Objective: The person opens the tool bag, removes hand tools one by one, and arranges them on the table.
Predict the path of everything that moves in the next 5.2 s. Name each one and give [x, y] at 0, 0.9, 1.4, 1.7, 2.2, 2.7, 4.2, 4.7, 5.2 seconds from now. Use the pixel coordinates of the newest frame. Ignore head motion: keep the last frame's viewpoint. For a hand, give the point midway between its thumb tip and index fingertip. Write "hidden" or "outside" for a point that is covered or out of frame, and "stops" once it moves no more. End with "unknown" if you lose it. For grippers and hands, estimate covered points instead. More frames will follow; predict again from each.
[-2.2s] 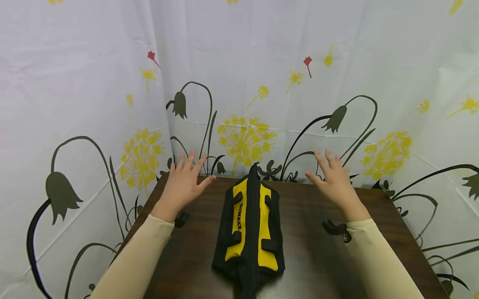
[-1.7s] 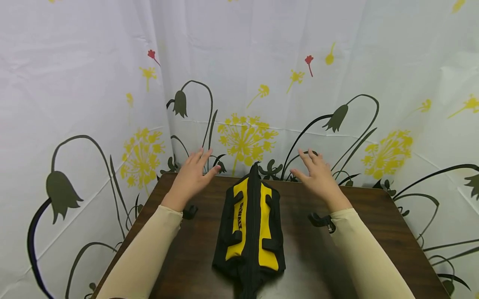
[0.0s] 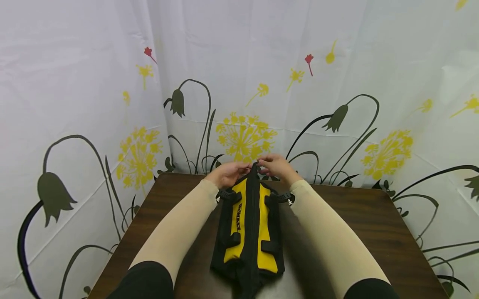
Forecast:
right hand: [249, 160] [248, 165] [249, 168] [249, 170] [247, 175] [247, 186] [246, 225] [243, 272] [243, 295]

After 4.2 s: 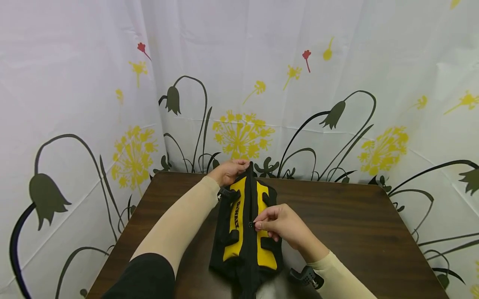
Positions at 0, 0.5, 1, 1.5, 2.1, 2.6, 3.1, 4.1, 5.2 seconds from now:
left hand: [241, 165] [242, 165] [243, 164] [240, 162] [243, 196] [233, 204] [222, 198] [217, 198] [217, 200]
right hand: [245, 224] [243, 271] [243, 295] [245, 281] [253, 200] [234, 181] [240, 188] [241, 196] [242, 202]

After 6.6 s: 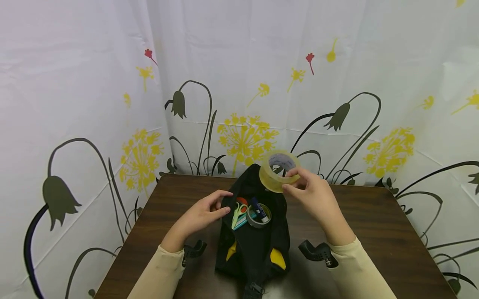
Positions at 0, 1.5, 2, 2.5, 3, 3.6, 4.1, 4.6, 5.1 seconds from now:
wide roll of clear packing tape: [279, 171] [309, 192] stops
right hand: [275, 183] [299, 197] [299, 196] [294, 184] [249, 174] [240, 188] [242, 200] [241, 202] [239, 203]

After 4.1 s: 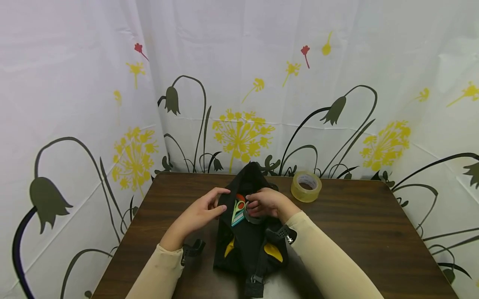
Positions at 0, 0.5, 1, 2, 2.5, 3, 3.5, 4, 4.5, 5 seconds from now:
blue and white glue stick: hidden hidden hidden [261, 174] [291, 166] [324, 174] [333, 192] stops
right hand: [239, 197] [238, 200] [236, 200] [256, 178] [285, 174] [316, 181] [324, 195] [322, 195] [322, 195] [328, 193]

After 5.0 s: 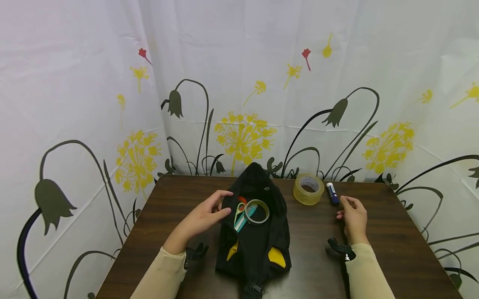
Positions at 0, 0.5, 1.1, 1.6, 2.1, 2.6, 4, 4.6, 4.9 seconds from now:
thin white tape roll with yellow core: [257, 212] [257, 212] [257, 212] [256, 210] [255, 209] [253, 208] [295, 170] [359, 183] [362, 193]
right hand: [330, 196] [333, 182] [253, 181] [240, 196] [233, 205] [233, 208] [287, 182] [346, 192] [349, 198]

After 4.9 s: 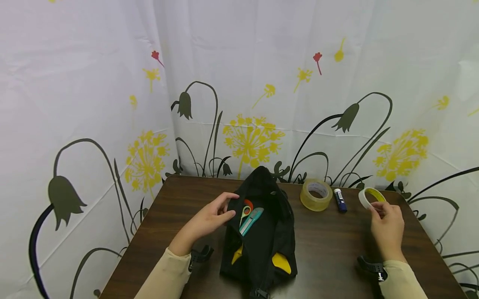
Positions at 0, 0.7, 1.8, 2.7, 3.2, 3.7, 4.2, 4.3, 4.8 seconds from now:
right hand: [359, 205] [355, 211] [374, 212] [263, 185] [242, 193] [238, 202] [237, 206] [237, 209] [234, 218]

